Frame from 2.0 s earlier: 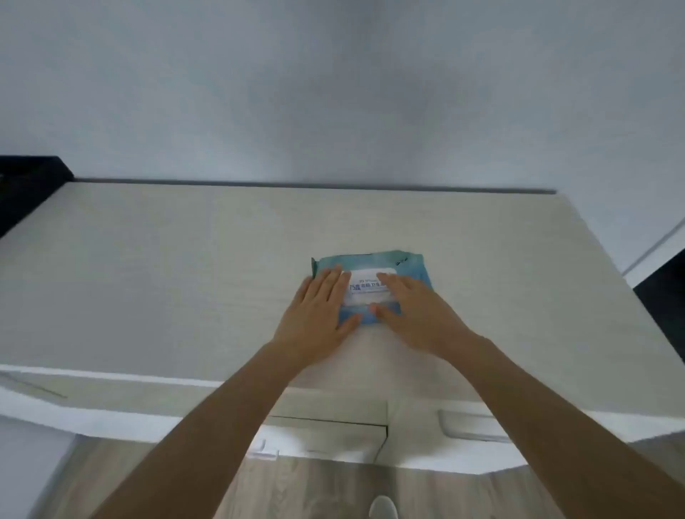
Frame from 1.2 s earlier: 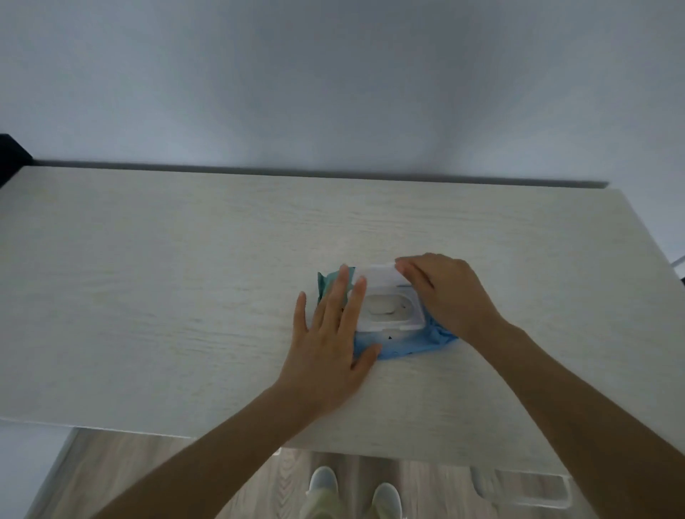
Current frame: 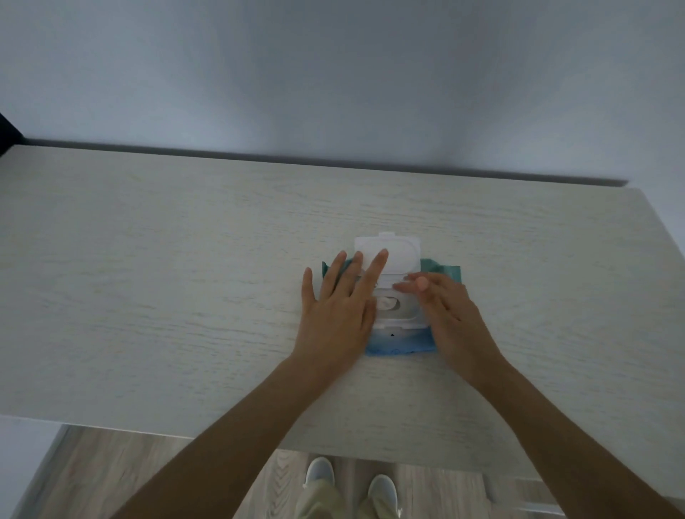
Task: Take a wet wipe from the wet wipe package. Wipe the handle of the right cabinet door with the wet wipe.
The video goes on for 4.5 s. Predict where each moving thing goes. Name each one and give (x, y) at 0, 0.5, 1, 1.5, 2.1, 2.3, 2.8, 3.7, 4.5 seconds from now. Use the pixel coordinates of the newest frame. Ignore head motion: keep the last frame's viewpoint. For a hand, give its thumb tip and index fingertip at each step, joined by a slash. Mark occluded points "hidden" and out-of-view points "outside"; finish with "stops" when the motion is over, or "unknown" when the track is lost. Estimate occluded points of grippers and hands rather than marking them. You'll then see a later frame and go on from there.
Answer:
white wet wipe: hidden hidden (386, 300) (387, 290) (390, 299) (446, 249) (445, 305) (484, 338) (520, 389)
left hand: (375, 294)/(374, 247) (379, 314)/(363, 269) (385, 318)/(362, 270) (385, 319)/(362, 270) (386, 318)/(362, 270) (386, 317)/(362, 268) (402, 327)/(385, 281) (425, 353)/(402, 308) (505, 404)/(496, 355)
right hand: (412, 282)/(387, 288) (389, 307)/(390, 295) (402, 289)/(395, 296) (404, 280)/(400, 273) (398, 287)/(396, 284) (465, 233)/(463, 229) (461, 293)/(466, 273) (495, 350)/(506, 350) (529, 403)/(515, 387)

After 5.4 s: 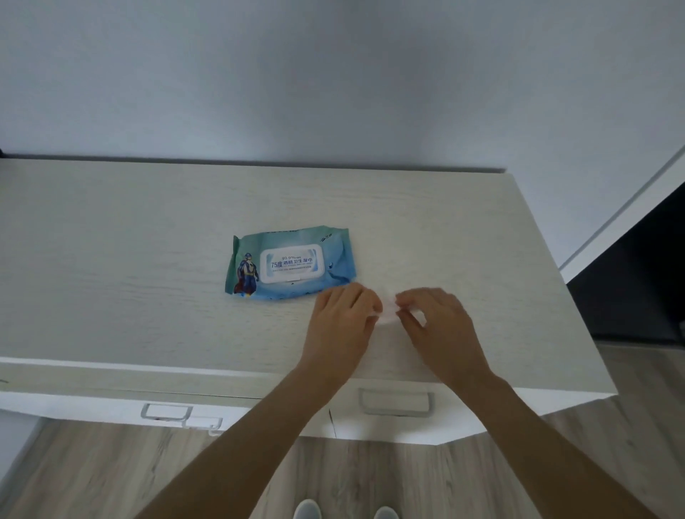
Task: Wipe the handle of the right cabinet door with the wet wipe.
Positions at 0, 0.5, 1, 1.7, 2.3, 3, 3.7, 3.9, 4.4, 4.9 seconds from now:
white wet wipe: (390, 310) (371, 323) (403, 316) (401, 339) (419, 422) (440, 433) (431, 430) (429, 427) (423, 420) (424, 422)
left hand: (369, 321)/(374, 314) (365, 330)/(365, 302) (343, 331)/(346, 297) (346, 397)/(333, 351) (328, 425)/(329, 376) (379, 387)/(347, 353) (381, 382)/(339, 363) stops
right hand: (401, 313)/(398, 304) (385, 323)/(369, 298) (398, 307)/(403, 299) (397, 343)/(399, 335) (417, 426)/(410, 409) (436, 418)/(433, 423) (431, 422)/(435, 426) (430, 421)/(435, 423) (425, 418)/(432, 419) (430, 424)/(433, 418)

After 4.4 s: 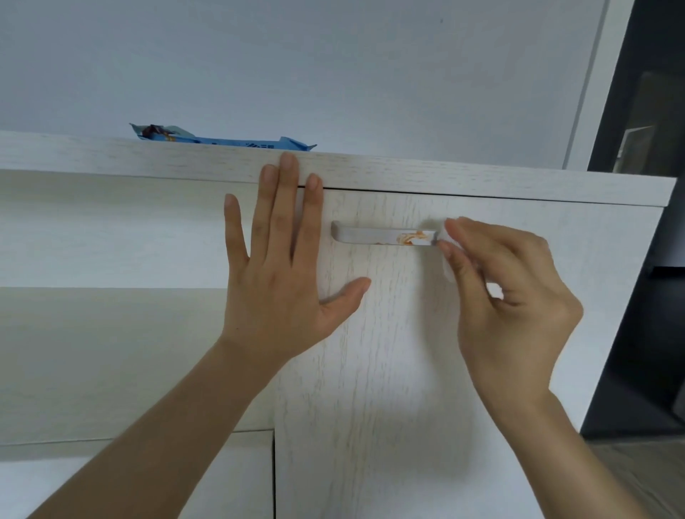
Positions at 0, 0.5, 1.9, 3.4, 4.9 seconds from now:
white wet wipe: (449, 245) (451, 245) (470, 240) (439, 254) (415, 250)
right hand: (452, 242)/(463, 216) (463, 238)/(463, 213) (471, 226)/(463, 208) (440, 244)/(449, 212) (424, 244)/(417, 213)

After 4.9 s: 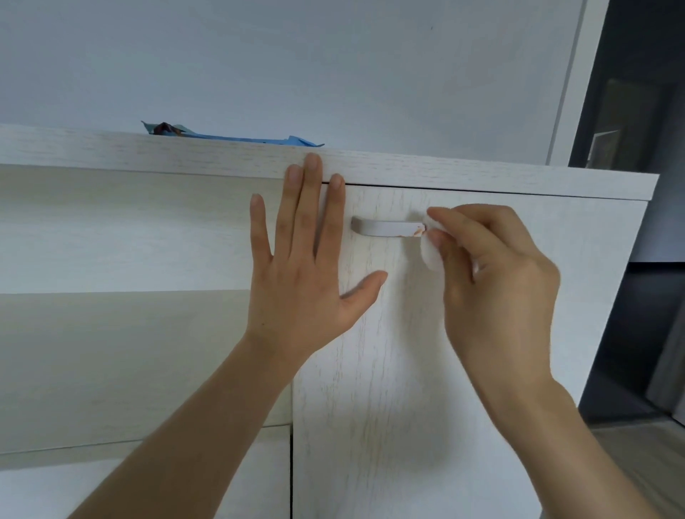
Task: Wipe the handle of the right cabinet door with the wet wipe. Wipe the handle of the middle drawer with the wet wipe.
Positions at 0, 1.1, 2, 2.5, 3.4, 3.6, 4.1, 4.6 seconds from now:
white wet wipe: (432, 242) (431, 234) (417, 240) (434, 235) (429, 248) (414, 246) (324, 255) (210, 374)
left hand: (379, 255)/(327, 175) (377, 259)/(327, 173) (371, 266)/(323, 178) (368, 265)/(322, 177) (371, 264)/(321, 179) (369, 266)/(321, 179) (296, 305)/(275, 232) (110, 448)/(88, 399)
right hand: (441, 236)/(434, 207) (430, 240)/(431, 209) (429, 236)/(430, 207) (443, 238)/(436, 210) (441, 240)/(445, 211) (424, 238)/(425, 209) (322, 261)/(308, 244) (201, 360)/(171, 354)

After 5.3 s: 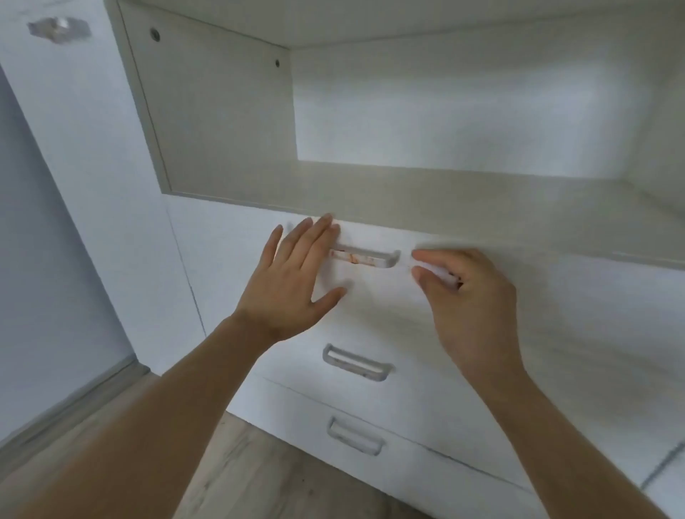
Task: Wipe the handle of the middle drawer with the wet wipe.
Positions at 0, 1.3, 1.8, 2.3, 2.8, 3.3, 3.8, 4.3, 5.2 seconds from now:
white wet wipe: (439, 273) (395, 268) (387, 266) (386, 266) (385, 269) (373, 269) (360, 260) (368, 261) (356, 264)
left hand: (346, 282)/(331, 223) (343, 268)/(316, 207) (347, 275)/(318, 214) (341, 280)/(316, 217) stops
right hand: (418, 269)/(412, 252) (387, 268)/(399, 241) (386, 264)/(387, 244) (382, 260)/(385, 243) (387, 266)/(381, 246) (380, 267)/(384, 248) (365, 258)/(358, 242) (369, 258)/(363, 241) (365, 269)/(359, 248)

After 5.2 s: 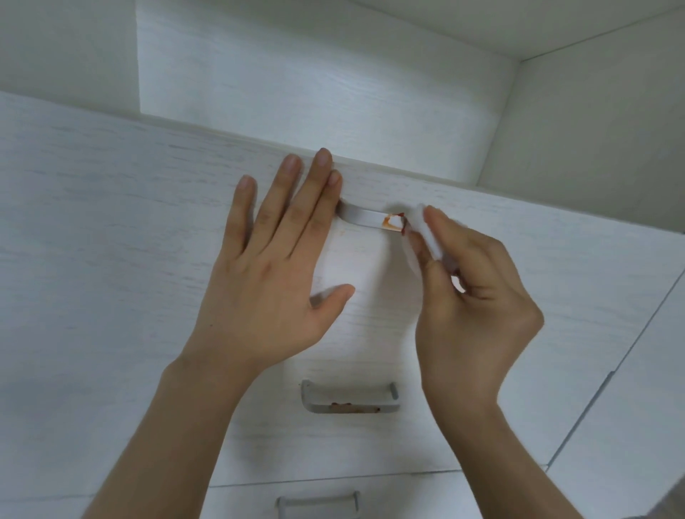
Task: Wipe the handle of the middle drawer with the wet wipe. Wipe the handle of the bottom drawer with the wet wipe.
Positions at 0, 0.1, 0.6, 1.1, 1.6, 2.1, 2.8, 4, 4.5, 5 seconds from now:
white wet wipe: (420, 234) (451, 234) (428, 228) (403, 231) (406, 227) (389, 229) (379, 244) (354, 232) (408, 255) (432, 338)
left hand: (347, 274)/(324, 164) (345, 274)/(321, 163) (345, 272)/(321, 164) (347, 272)/(323, 164) (349, 272)/(322, 165) (347, 273)/(323, 165) (346, 271)/(314, 166) (336, 270)/(309, 173) (332, 276)/(307, 174) (301, 338)/(278, 270)
right hand: (428, 242)/(444, 205) (446, 230)/(474, 196) (429, 217)/(428, 195) (417, 213)/(399, 196) (418, 212)/(407, 187) (402, 232)/(413, 198) (394, 239)/(405, 211) (366, 219)/(350, 196) (413, 239)/(420, 226) (444, 323)/(443, 315)

